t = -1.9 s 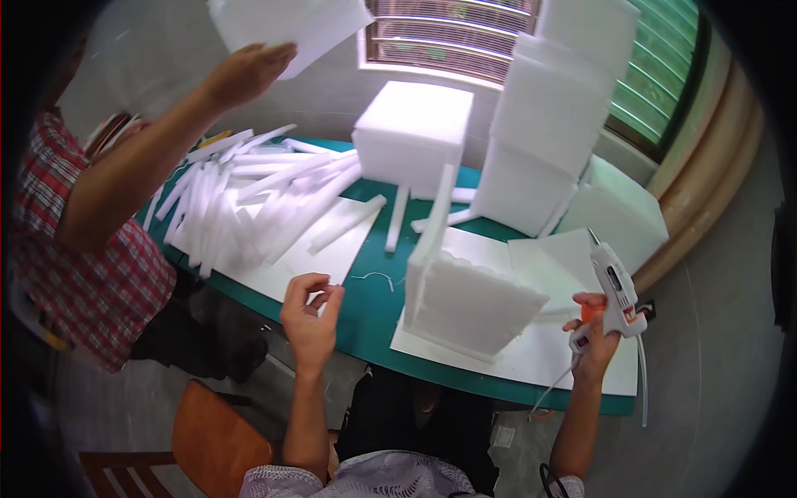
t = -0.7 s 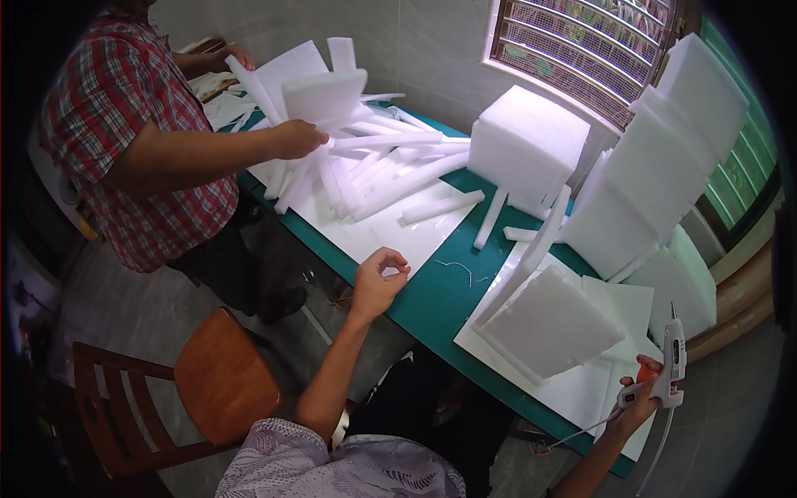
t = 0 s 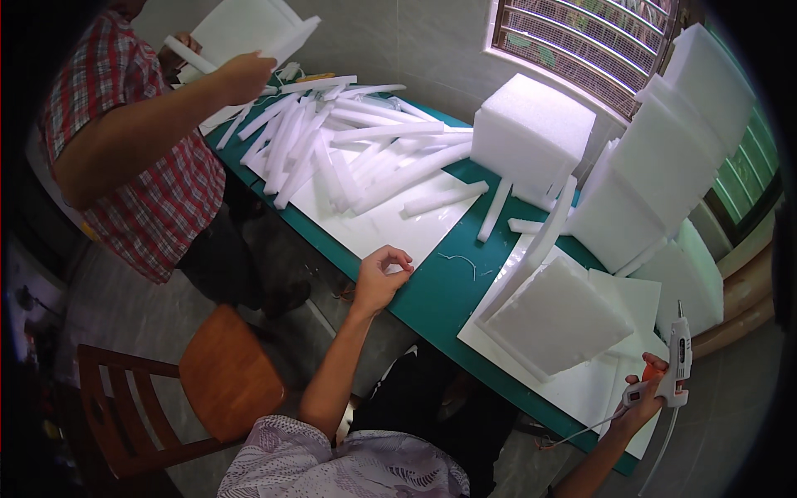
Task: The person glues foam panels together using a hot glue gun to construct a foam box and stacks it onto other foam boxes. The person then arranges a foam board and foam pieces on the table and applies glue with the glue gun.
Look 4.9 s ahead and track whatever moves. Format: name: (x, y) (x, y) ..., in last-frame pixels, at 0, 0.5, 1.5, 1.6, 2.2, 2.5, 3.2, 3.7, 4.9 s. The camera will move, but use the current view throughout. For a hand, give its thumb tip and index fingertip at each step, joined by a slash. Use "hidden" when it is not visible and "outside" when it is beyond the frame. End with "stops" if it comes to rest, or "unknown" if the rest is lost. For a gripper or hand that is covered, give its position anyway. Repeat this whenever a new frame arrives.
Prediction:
white hot glue gun: (677, 364) (677, 369) (651, 324) (650, 325) (644, 333) (645, 333) (660, 338) (664, 356) (647, 380)
left hand: (411, 271)/(405, 264) (413, 270)/(406, 255) (514, 272)/(521, 239) (516, 272)/(521, 240) (517, 275)/(523, 246) (523, 281)/(528, 245) (517, 286)/(515, 252) (444, 286)/(446, 273) (422, 253)/(425, 233)
right hand: (660, 371)/(659, 359) (659, 375)/(659, 363) (614, 326)/(627, 321) (610, 327)/(625, 322) (603, 336)/(618, 329) (604, 338)/(619, 326) (622, 349)/(632, 332) (635, 362)/(640, 350) (628, 379)/(628, 375)

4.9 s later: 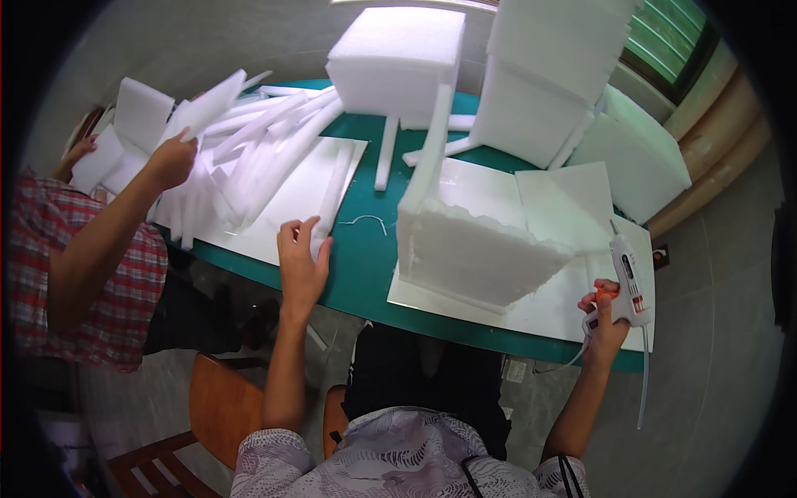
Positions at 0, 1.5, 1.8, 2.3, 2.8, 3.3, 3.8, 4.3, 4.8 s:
white hot glue gun: (628, 286) (639, 262) (634, 246) (623, 243) (622, 253) (627, 262) (636, 273) (636, 281) (635, 279)
partly built foam box: (467, 237) (449, 234) (432, 220) (434, 228) (427, 221) (423, 223) (425, 229) (440, 239) (463, 257)
left hand: (322, 237)/(316, 217) (395, 282)/(386, 263) (388, 264)/(380, 246) (425, 324)/(425, 312) (483, 319)/(494, 299) (473, 316)/(488, 290) (450, 332)/(460, 305) (417, 351)/(433, 330) (381, 344)/(397, 333)
right hand: (604, 291)/(604, 285) (617, 268)/(624, 259) (614, 252)/(624, 240) (602, 249)/(612, 240) (601, 253)/(606, 252) (607, 263)/(610, 263) (616, 274)/(621, 272) stops

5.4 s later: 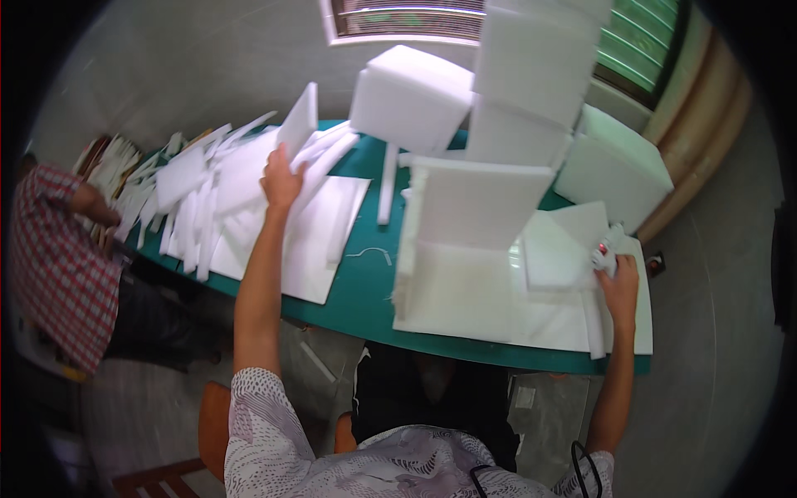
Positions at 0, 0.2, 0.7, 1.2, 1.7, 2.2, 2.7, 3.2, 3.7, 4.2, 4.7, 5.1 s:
white hot glue gun: (606, 250) (602, 251) (597, 263) (606, 275) stops
large white foam panel: (245, 174) (233, 183) (233, 209) (192, 305) (359, 432) (450, 393) (594, 362) (586, 345) (570, 294) (556, 280) stops
small white foam panel: (298, 124) (270, 114) (175, 225) (99, 372) (203, 397) (261, 384) (238, 359) (408, 367) (427, 400) (406, 382) (328, 335) (324, 333)
left hand: (289, 165)/(273, 147) (272, 153)/(263, 145) (205, 247)/(201, 235) (155, 402)/(134, 388) (212, 435)/(223, 391) (295, 417)/(287, 362) (244, 392)/(231, 360) (378, 384)/(373, 363) (390, 399)/(391, 386) (371, 388)/(371, 373) (300, 363)/(298, 331) (301, 363)/(290, 324)
right hand: (598, 268)/(609, 255) (596, 270)/(608, 256) (595, 280)/(605, 265) (595, 307)/(612, 279) (549, 399)/(557, 372) (500, 443)/(515, 395) (618, 416)/(633, 387) (647, 331)/(651, 303) (599, 229)/(607, 198) (560, 210)/(575, 181) (551, 217)/(568, 185) (570, 229)/(576, 186)

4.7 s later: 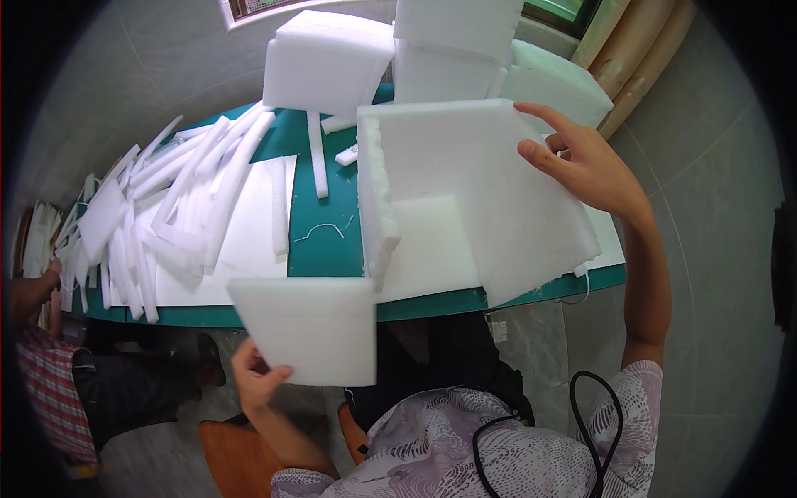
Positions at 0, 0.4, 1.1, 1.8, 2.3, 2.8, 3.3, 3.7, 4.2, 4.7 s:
large white foam panel: (529, 209) (539, 212) (596, 214) (615, 182) (652, 213) (481, 294) (435, 398) (433, 381) (435, 380) (468, 415)
small white foam panel: (311, 329) (311, 329) (413, 344) (205, 240) (227, 238) stops
square white foam panel: (530, 172) (530, 172) (530, 172) (530, 172) (530, 172) (530, 172) (529, 164) (521, 127) (609, 123) (626, 268)
left hand: (289, 367)/(275, 334) (291, 368)/(265, 330) (363, 377)/(348, 346) (178, 286)/(171, 276) (199, 313)/(178, 309) (462, 412)/(449, 359) (390, 421)/(400, 384) (392, 409)/(399, 378) (395, 406)/(400, 373) (419, 394)/(436, 375)
right hand: (520, 147)/(524, 115) (544, 156)/(535, 114) (656, 222)/(657, 184) (664, 240)/(673, 224) (671, 277)/(677, 270) (568, 316)/(583, 265) (498, 203)/(502, 168) (535, 154)/(534, 129) (632, 178)/(649, 162) (566, 281)/(564, 267)

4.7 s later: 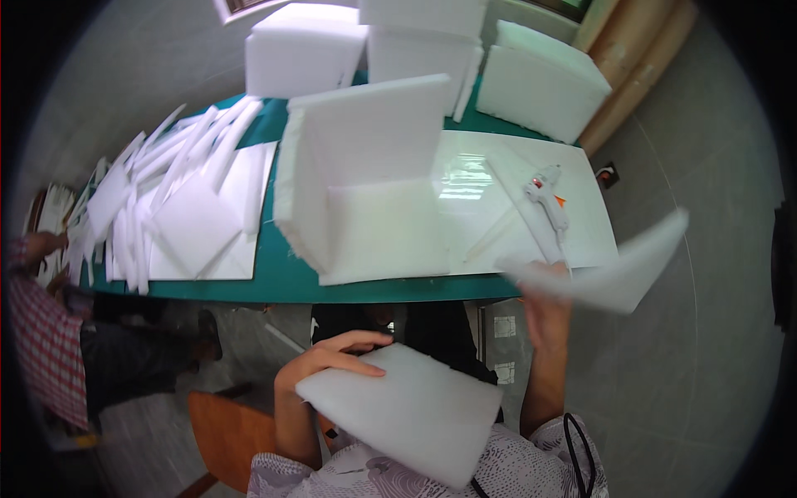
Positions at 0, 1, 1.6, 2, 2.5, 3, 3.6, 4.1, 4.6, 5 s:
white hot glue gun: (545, 192) (545, 192) (545, 192) (545, 192) (558, 199) (600, 197) (648, 190) (644, 185) (507, 181) (479, 183)
large white foam panel: (405, 411) (388, 350) (345, 301) (336, 270) (326, 283) (314, 290) (323, 288) (337, 296) (365, 350) (391, 348)
square white foam panel: (610, 274) (490, 268) (530, 132) (569, 163) stops
left hand: (356, 381)/(378, 365) (342, 371)/(352, 339) (313, 377)/(272, 326) (334, 370)/(263, 340) (316, 367)/(249, 353) (298, 363)/(235, 346) (299, 359)/(241, 337) (308, 378)/(248, 353) (325, 409)/(278, 358) (350, 399)/(323, 350)
right hand: (536, 281)/(538, 265) (538, 286)/(550, 239) (566, 162)/(561, 149) (570, 173)/(582, 170) (546, 207)/(556, 189) (601, 215)/(609, 199) (637, 218)/(651, 201) (636, 213)/(626, 196) (513, 212)/(507, 210) (491, 210)/(486, 213)

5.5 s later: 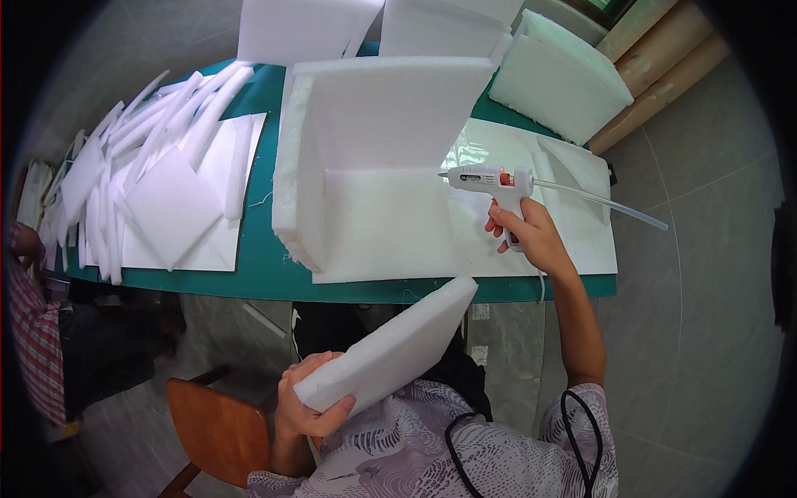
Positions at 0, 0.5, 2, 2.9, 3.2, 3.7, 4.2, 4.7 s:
white hot glue gun: (493, 183) (497, 190) (514, 255) (550, 235) (563, 212) (562, 206) (554, 205) (554, 198)
large white foam panel: (390, 349) (387, 348) (400, 361) (334, 302) (368, 245) (436, 202) (448, 196) (452, 194)
left hand: (348, 398)/(322, 351) (347, 397)/(322, 350) (354, 407)/(338, 359) (329, 408)/(245, 379) (367, 334)/(281, 323) (435, 271)/(393, 258) (447, 258)/(415, 239) (454, 260)/(423, 243)
right hand: (494, 208)/(491, 214) (499, 216)/(495, 220) (518, 283)/(510, 283) (545, 267)/(531, 258) (552, 241)/(537, 230) (551, 235)/(535, 222) (543, 231)/(529, 223) (543, 224)/(528, 217)

